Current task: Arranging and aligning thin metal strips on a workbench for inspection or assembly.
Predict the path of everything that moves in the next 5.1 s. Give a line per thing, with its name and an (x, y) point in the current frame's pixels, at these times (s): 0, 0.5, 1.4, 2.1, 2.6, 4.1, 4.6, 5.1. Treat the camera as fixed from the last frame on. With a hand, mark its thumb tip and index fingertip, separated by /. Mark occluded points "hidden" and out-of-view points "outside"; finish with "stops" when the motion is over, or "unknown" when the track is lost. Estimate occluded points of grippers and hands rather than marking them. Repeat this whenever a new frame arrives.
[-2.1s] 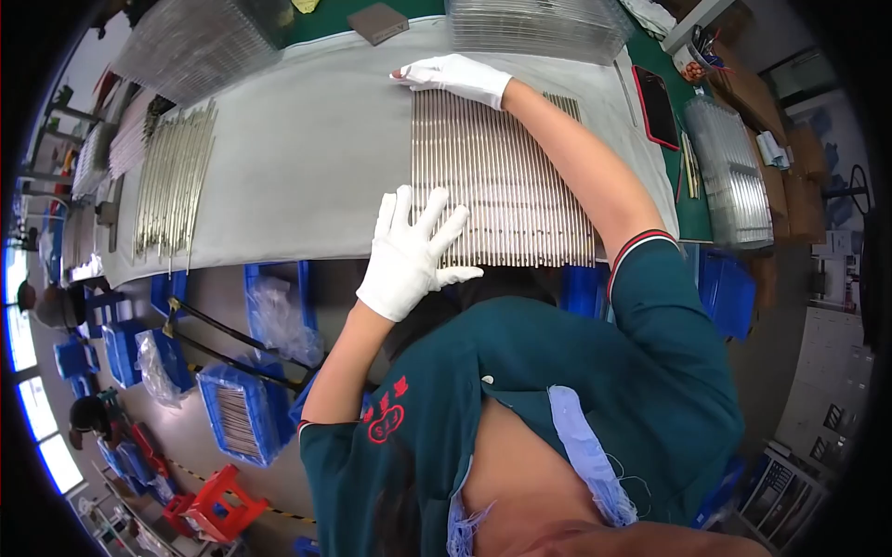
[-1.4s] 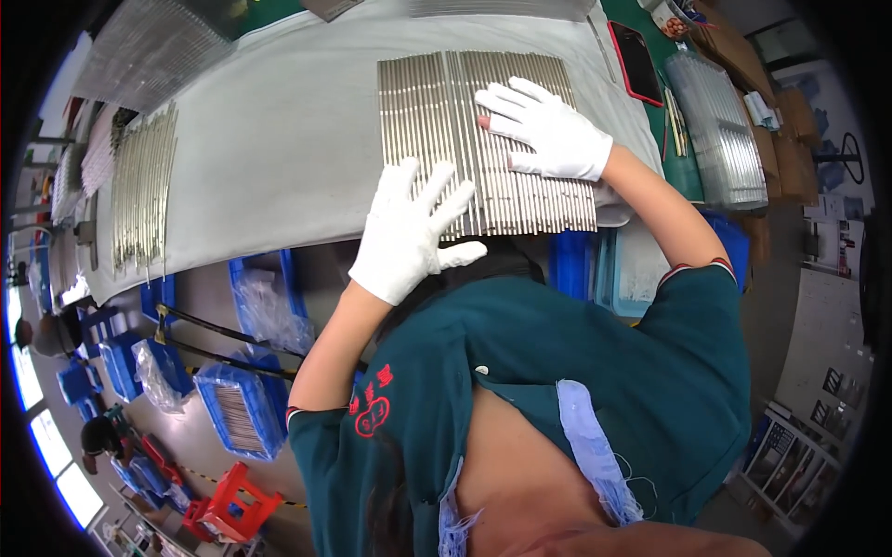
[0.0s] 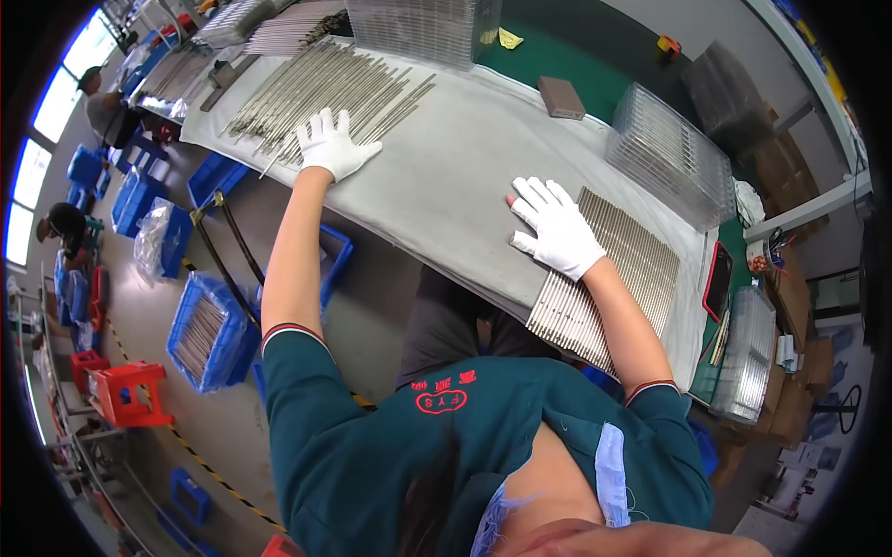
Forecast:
small bunch of metal rods: (379, 123) (392, 127) (491, 216) (521, 243) (526, 237) hidden hidden hidden
left hand: (376, 145)/(340, 110) (413, 146)/(372, 112) (518, 232)/(514, 217) (499, 355)/(510, 290) (514, 348)/(541, 295) (537, 337)/(552, 287) (324, 124)/(304, 104) (350, 144)/(327, 117)

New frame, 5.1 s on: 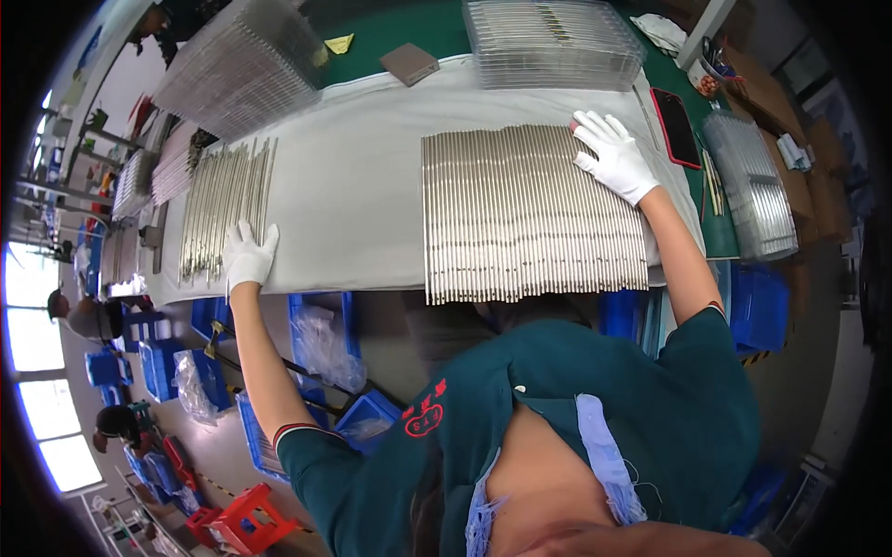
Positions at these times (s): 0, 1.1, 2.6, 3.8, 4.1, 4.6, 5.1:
wide row of thin metal rods: (532, 212) (496, 216) (496, 216) (496, 216) (467, 208) (466, 199) (466, 213)
small bunch of metal rods: (254, 202) (299, 180) (406, 213) (422, 220) hidden hidden hidden
small bunch of metal rods: hidden hidden (248, 200) (375, 224) (382, 213) (384, 206) (380, 225)
left hand: (271, 230)/(241, 221) (323, 177)/(279, 185) (276, 211)/(251, 213) (364, 219)/(358, 212) (412, 314)/(377, 260) (417, 286)/(393, 232) (441, 312)/(422, 250)
right hand: (575, 157)/(574, 125) (581, 153)/(579, 121) (386, 222)/(366, 198) (383, 209)/(361, 188) (374, 106)/(363, 105) (349, 86)/(340, 107) (354, 99)/(339, 123)

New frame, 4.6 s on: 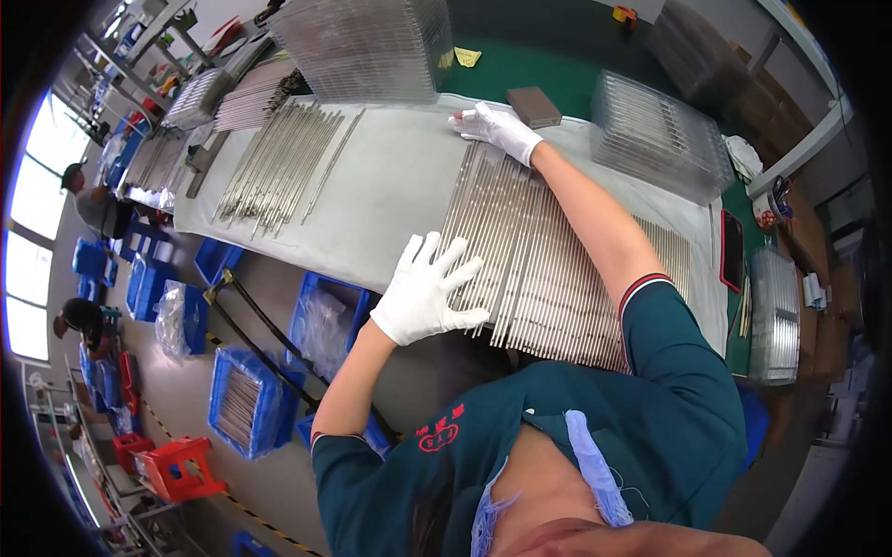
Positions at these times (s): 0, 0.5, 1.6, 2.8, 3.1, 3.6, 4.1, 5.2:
small bunch of metal rods: (470, 230) (463, 247) hidden hidden hidden hidden hidden hidden
left hand: (479, 317)/(474, 259) (494, 350)/(496, 287) (471, 337)/(466, 276) (520, 345)/(518, 352) (527, 325)/(523, 351) (532, 336)/(525, 356) (525, 339)/(516, 356) (531, 341)/(526, 358)
right hand: (475, 102)/(454, 116) (479, 117)/(453, 132) (482, 123)/(462, 136) (558, 379)/(563, 338) (562, 364)/(569, 321) (563, 366)/(569, 321) (560, 338)/(557, 319) (547, 330)/(556, 281)

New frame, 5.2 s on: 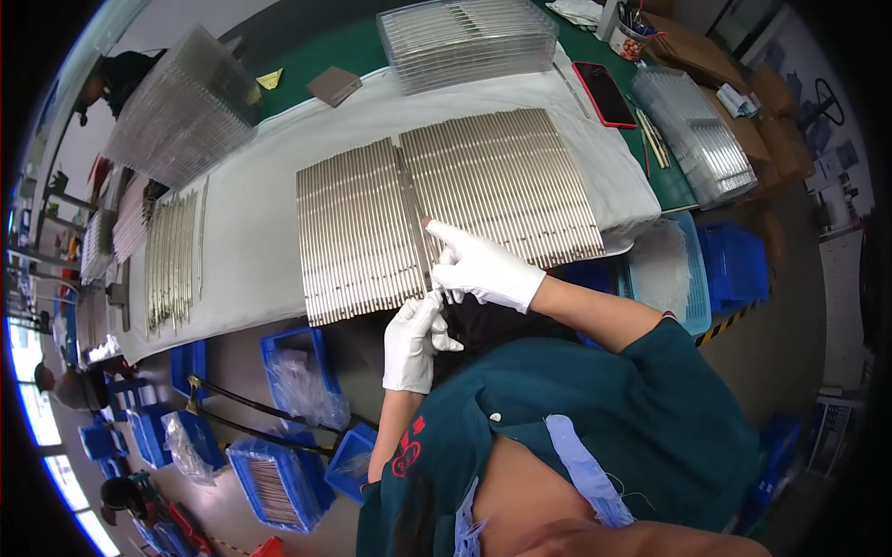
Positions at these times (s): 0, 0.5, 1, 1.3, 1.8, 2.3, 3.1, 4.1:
single thin metal rod: (415, 220) (599, 75) (571, 85) (560, 95) stops
left hand: (428, 291)/(434, 309) (425, 291)/(439, 303) (429, 323)/(442, 324) (415, 289)/(446, 302) (326, 230)/(299, 210) (434, 247)/(403, 213) (471, 316)/(436, 275) (360, 251)/(343, 216)
right hand: (431, 272)/(424, 223) (597, 115)/(600, 91) (579, 94)/(582, 78) (541, 193)/(523, 156) (504, 212)/(478, 178) (409, 165)/(394, 141) (456, 285)/(420, 250) (471, 252)/(435, 218)

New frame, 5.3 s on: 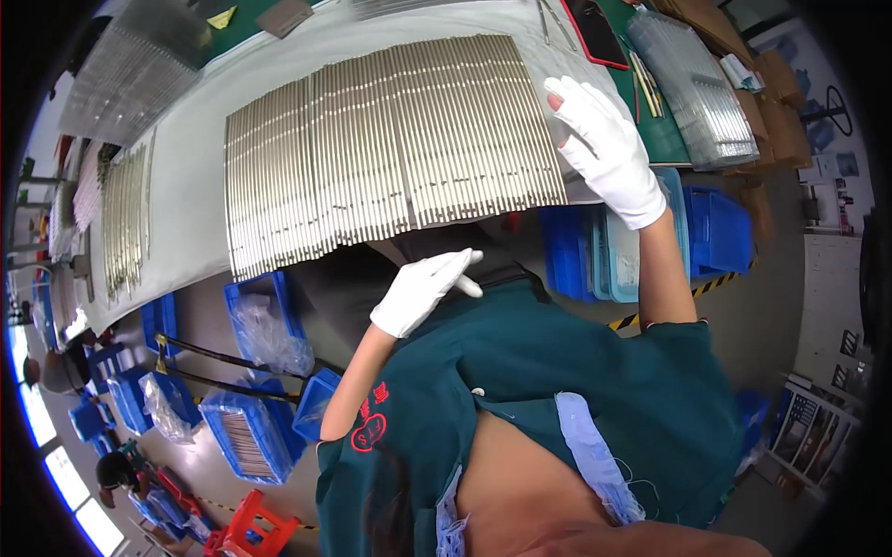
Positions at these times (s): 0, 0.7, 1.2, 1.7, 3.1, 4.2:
left hand: (462, 257)/(474, 261) (566, 208)/(566, 222) (564, 212)/(564, 220) (577, 229)/(570, 241) (551, 211)/(557, 217) (547, 217)/(548, 225)
right hand: (566, 140)/(552, 103) (560, 177)/(553, 145) (559, 182)/(551, 150) (558, 179)/(550, 150) (556, 186)/(541, 155) (550, 189)/(535, 162)

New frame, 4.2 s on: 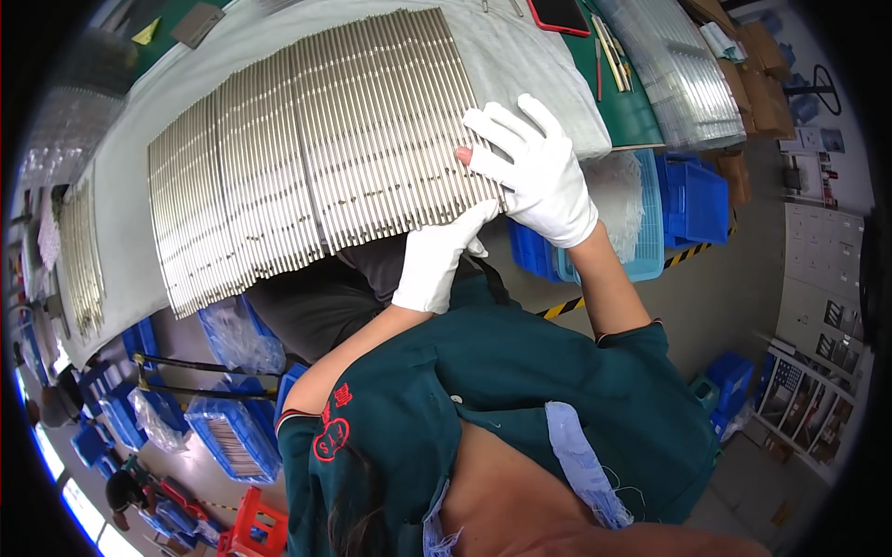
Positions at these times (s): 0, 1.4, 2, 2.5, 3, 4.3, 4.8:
left hand: (487, 213)/(490, 221) (470, 213)/(478, 220) (478, 203)/(488, 210) (494, 206)/(493, 207) (483, 232)/(473, 243) (476, 248)/(478, 255) (468, 247)/(472, 256)
right hand: (489, 181)/(468, 153) (484, 181)/(458, 157) (486, 184)/(460, 155) (487, 185)/(467, 155) (491, 178)/(471, 154) (510, 176)/(488, 151) (477, 182)/(462, 153)

